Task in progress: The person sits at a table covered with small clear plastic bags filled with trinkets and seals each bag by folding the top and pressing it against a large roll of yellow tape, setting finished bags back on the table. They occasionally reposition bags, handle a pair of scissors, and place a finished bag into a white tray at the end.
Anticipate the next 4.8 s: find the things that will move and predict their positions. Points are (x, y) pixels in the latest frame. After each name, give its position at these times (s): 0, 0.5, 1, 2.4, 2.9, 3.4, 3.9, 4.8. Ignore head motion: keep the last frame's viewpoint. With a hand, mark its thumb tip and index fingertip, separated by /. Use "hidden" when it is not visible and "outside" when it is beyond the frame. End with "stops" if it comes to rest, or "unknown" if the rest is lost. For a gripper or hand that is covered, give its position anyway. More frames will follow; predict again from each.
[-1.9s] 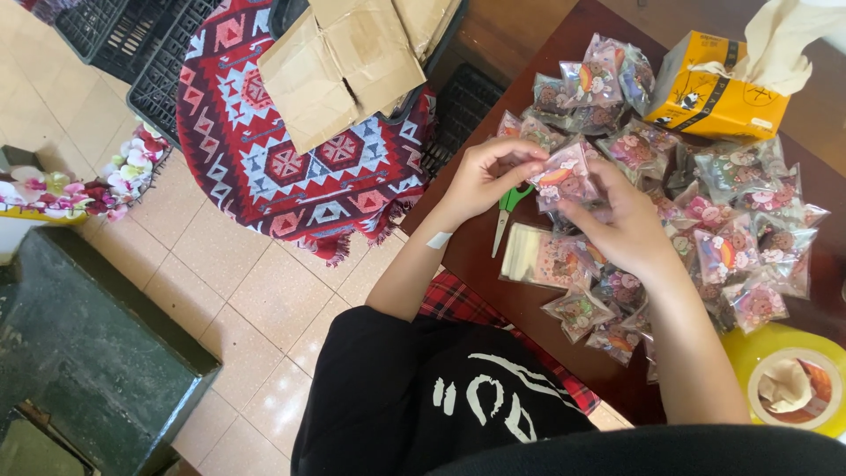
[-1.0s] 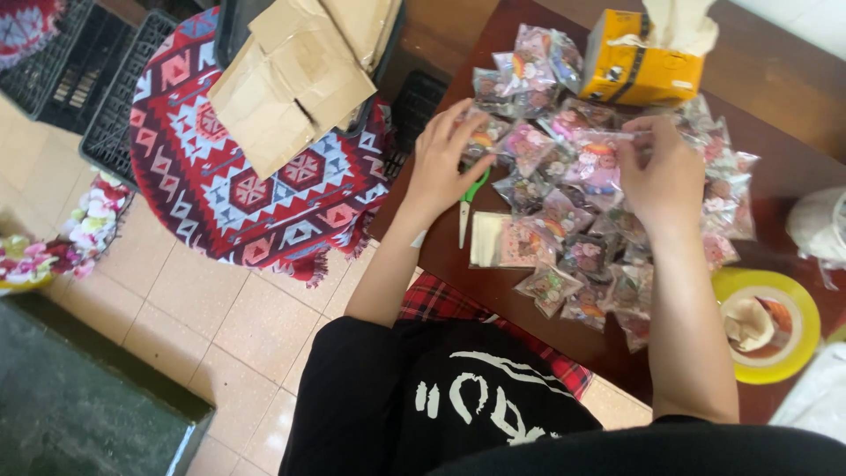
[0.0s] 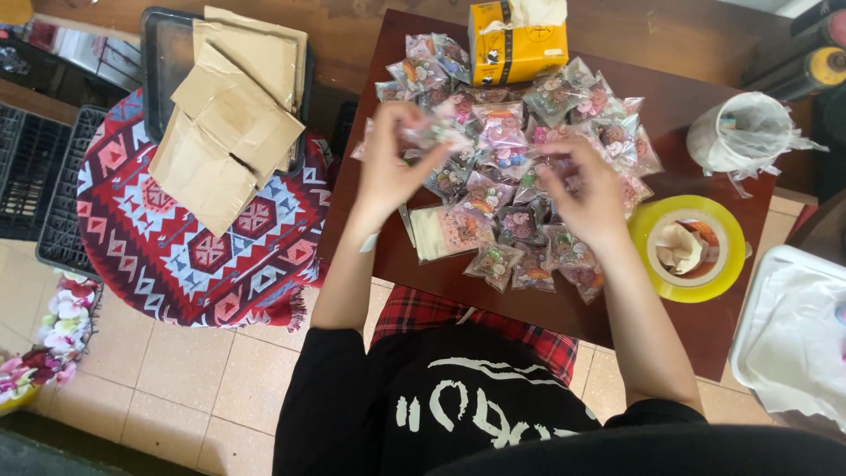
clear trinket bag with orange print: (436, 132) (513, 162) (525, 161) (540, 157) (527, 157) (541, 154) (544, 151) (569, 150)
left hand: (444, 142)/(417, 124) (506, 157)/(505, 142) (502, 161)/(499, 159) (502, 167)/(509, 151) (497, 159)/(502, 146) (496, 158)/(501, 146) (499, 160)/(501, 151) (535, 186)/(538, 172)
right hand: (542, 168)/(546, 147) (530, 170)/(532, 168) (543, 172)/(544, 166) (566, 164)/(572, 155) (561, 171)/(566, 160) (575, 164)/(580, 159) (583, 160)/(590, 157) (582, 197)/(596, 166)

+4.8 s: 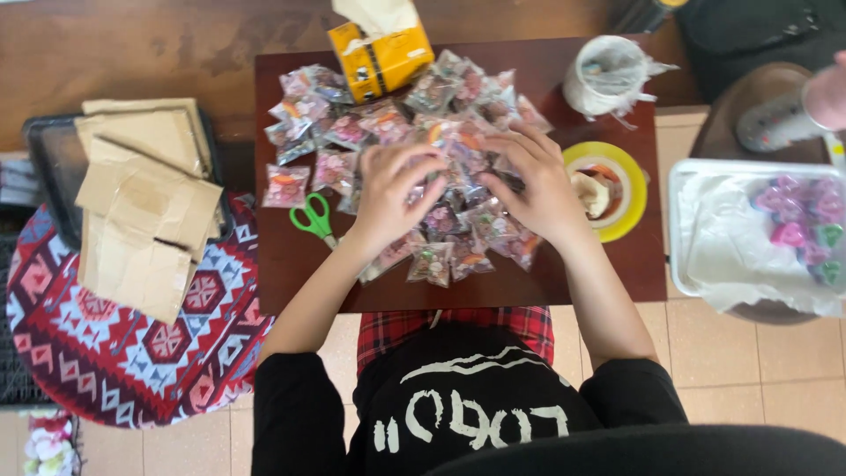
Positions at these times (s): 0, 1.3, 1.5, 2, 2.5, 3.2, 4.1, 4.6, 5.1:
green heart trinket: (829, 234) outside outside outside (578, 266) (508, 238) hidden hidden (539, 236)
pale pink heart trinket: hidden hidden hidden (819, 245) (507, 274) (486, 257) hidden hidden (515, 243)
bright pink heart trinket: (788, 235) (788, 235) (788, 235) (788, 235) (788, 235) (788, 235) (788, 235) (790, 266) (790, 263)
purple heart trinket: hidden hidden hidden hidden hidden hidden hidden (806, 211) (781, 235)
left hand: (443, 180)/(440, 167) (764, 226)/(793, 211) (760, 228)/(796, 209) (776, 244)/(831, 216) (497, 287)/(513, 260) (478, 269)/(490, 243) (538, 285)/(565, 259) (728, 232)/(773, 209) (740, 223)/(792, 212)
right hand: (484, 178)/(485, 147) (826, 264)/outside (824, 267)/outside (820, 260)/outside (560, 284)/(561, 251) (510, 254)/(505, 229) (669, 252)/(682, 231) (779, 264)/(835, 257) (773, 261)/(820, 247)

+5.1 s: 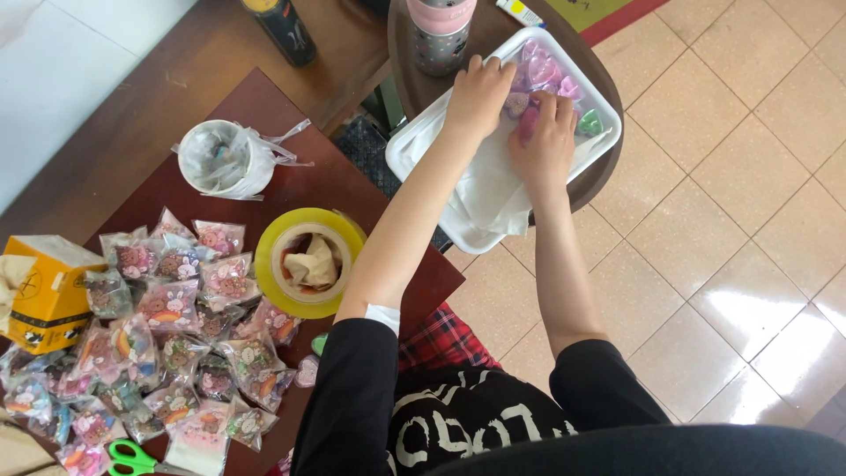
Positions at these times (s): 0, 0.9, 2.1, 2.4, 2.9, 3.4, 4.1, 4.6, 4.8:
bright pink heart trinket: (530, 120) (418, 230) (237, 373) stops
light purple heart trinket: (539, 100) (359, 245) (206, 369) (206, 369) (206, 369) hidden hidden hidden hidden
purple heart trinket: (514, 95) (324, 226) (194, 369) (142, 323) (170, 329) (154, 327) (161, 339) (147, 341) (142, 337)
crumpled beige tissue: (311, 263) hidden (315, 190) (226, 230) (235, 239) (236, 252) (230, 265) (229, 265) (240, 258)
left hand: (488, 105)/(508, 66) (348, 218)/(344, 191) (248, 342)/(167, 335) (206, 296)/(101, 295) (226, 305)/(147, 315) (208, 309)/(150, 314) (212, 324)/(166, 312) (202, 331)/(151, 331) (207, 321)/(132, 320)
right hand: (521, 127)/(534, 92) (422, 221)/(426, 185) (302, 204)/(292, 195) (209, 249)/(197, 234) (201, 268)/(190, 275) (201, 277)/(195, 281) (192, 300)/(183, 308) (185, 295)/(173, 284) (202, 288)/(197, 279)

